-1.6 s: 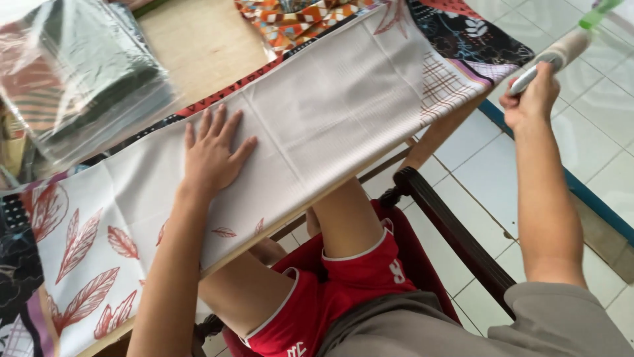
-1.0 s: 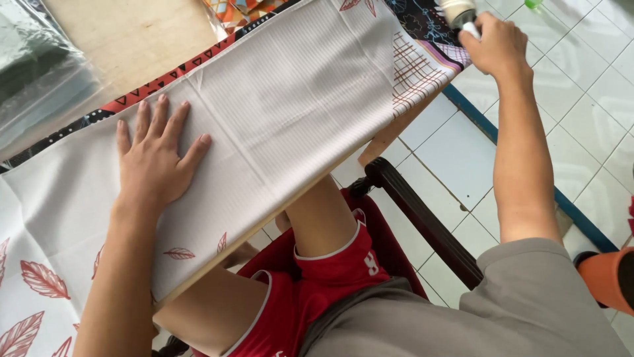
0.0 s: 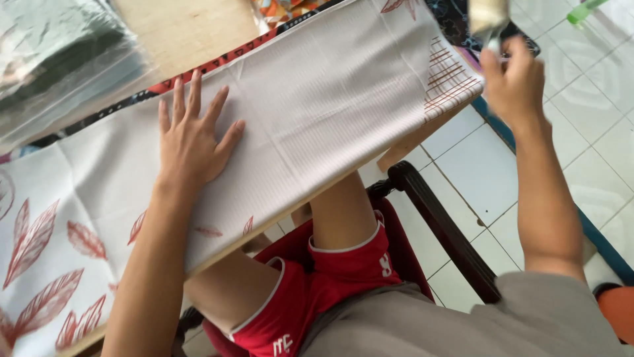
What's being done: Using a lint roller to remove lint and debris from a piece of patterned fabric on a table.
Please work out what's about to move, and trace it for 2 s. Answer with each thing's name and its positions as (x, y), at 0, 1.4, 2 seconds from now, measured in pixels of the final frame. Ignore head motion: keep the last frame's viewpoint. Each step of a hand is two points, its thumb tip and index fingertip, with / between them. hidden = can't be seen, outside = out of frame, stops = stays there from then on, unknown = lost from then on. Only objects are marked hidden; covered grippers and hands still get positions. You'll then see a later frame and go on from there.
lint roller with grey handle: (488, 18) hidden (274, 80)
left hand: (242, 123)/(226, 88) (26, 232)/outside (16, 228)/outside
right hand: (488, 51)/(495, 59) (378, 48)/(389, 41) (283, 103)/(302, 82)

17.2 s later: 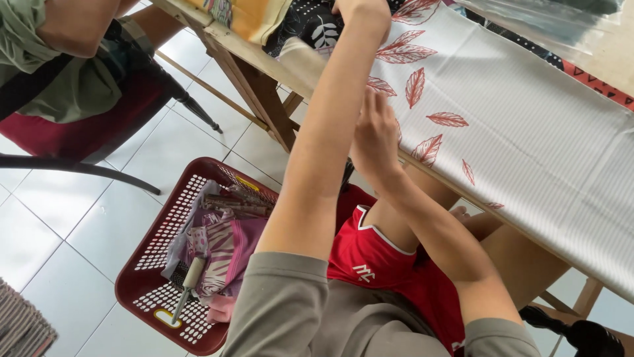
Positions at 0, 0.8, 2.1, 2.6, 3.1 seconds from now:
lint roller with grey handle: (307, 65) hidden hidden (527, 299) hidden
right hand: (358, 117)/(351, 106) (328, 138)/(323, 127) (477, 260)/(466, 243) (574, 312)/(549, 288) unknown

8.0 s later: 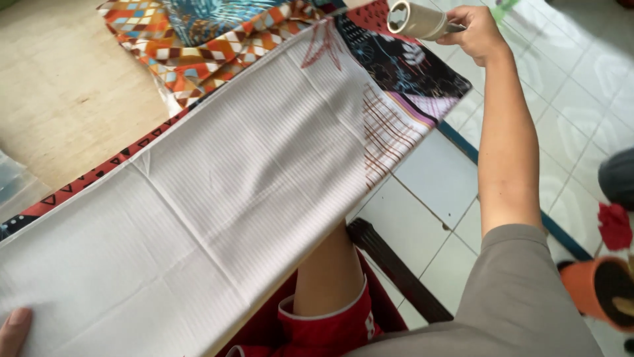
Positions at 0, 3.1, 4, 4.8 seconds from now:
lint roller with grey handle: (421, 21) (349, 3) (324, 31) (294, 60)
right hand: (436, 42)/(437, 22) (367, 3)/outside (347, 34)/(340, 11) (325, 61)/(311, 38)

